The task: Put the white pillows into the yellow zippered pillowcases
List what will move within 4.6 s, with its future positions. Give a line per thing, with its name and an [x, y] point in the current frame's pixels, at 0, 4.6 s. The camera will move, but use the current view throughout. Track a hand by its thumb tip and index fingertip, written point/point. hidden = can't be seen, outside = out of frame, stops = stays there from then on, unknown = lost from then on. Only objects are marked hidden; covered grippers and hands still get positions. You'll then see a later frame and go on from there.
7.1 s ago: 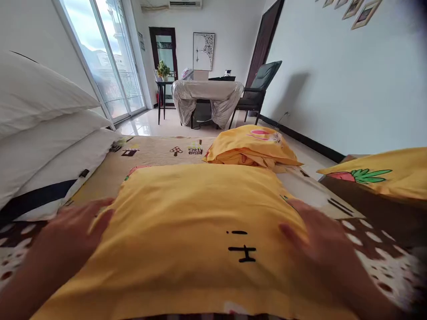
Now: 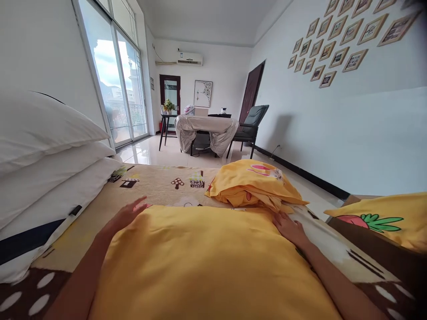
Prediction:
pillow in yellow pillowcase: [210, 262] outside
yellow zippered pillowcase: [255, 180] [240, 185]
right hand: [273, 217]/[270, 213] [242, 163]/[237, 164]

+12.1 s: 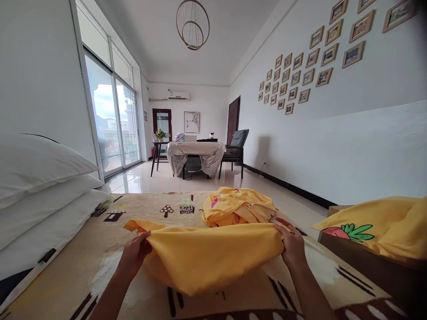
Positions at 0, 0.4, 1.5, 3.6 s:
yellow zippered pillowcase: [208, 253] [213, 258] [209, 259] [199, 309]
right hand: [272, 223]/[273, 218] [265, 236]/[267, 233] [260, 222]/[258, 221] [276, 247]/[271, 249]

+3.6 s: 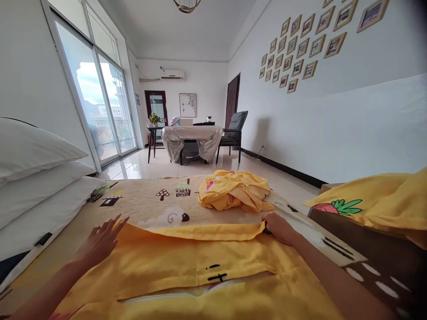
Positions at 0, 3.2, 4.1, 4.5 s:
yellow zippered pillowcase: [193, 276] [187, 294] stops
left hand: [112, 236]/[124, 218] outside/[175, 315] outside/[183, 287] outside/[178, 287]
right hand: [267, 222]/[262, 224] outside/[223, 290] [205, 315]/[200, 278] [267, 302]/[258, 271]

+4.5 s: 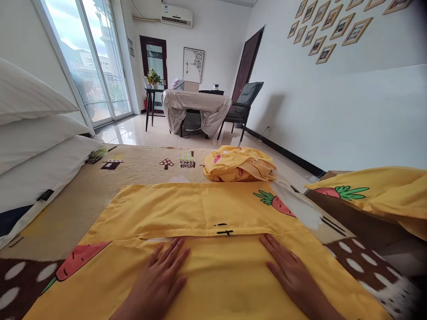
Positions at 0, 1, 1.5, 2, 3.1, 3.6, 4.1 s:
right hand: [268, 263]/[261, 239] [246, 276]/[238, 250] [222, 284]/[216, 252] [309, 277]/[303, 256] [265, 269]/[265, 246] outside/[312, 284] [240, 242]/[231, 225]

